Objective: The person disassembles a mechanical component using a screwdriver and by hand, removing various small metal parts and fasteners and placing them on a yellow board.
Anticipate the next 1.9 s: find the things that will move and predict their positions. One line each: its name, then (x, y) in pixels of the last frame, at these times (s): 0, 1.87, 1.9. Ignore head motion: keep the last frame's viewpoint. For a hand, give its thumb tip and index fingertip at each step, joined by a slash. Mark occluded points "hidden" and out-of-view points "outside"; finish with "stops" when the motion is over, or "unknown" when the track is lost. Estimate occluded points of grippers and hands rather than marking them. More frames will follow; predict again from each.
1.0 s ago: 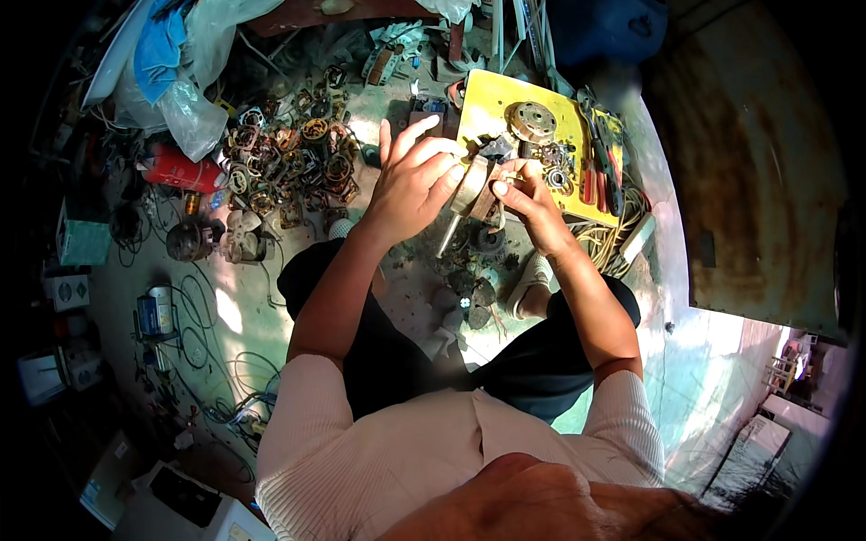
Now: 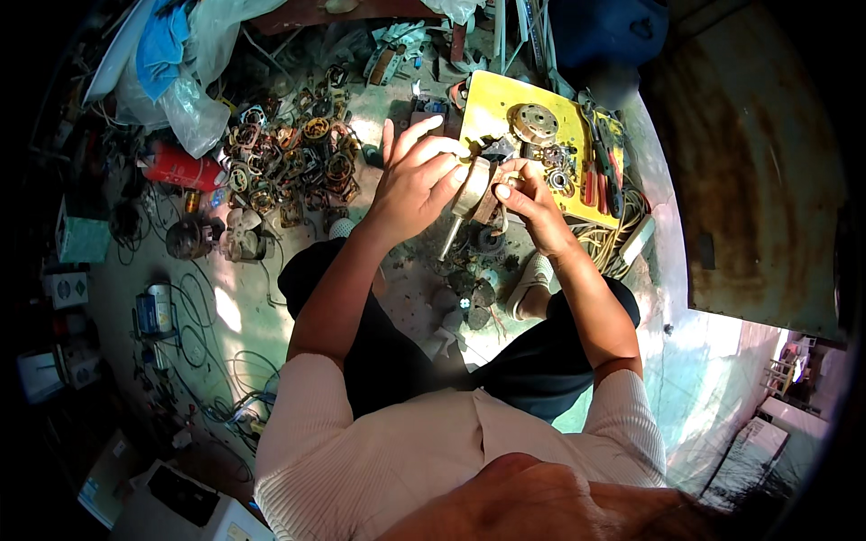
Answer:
metal motor assembly with shaft: (482, 192) (501, 182) (507, 175)
left hand: (462, 176)/(456, 164) (410, 127)/(410, 123) (401, 122)/(400, 118)
right hand: (500, 189)/(500, 171) (525, 177)/(518, 158) (532, 173)/(522, 151)

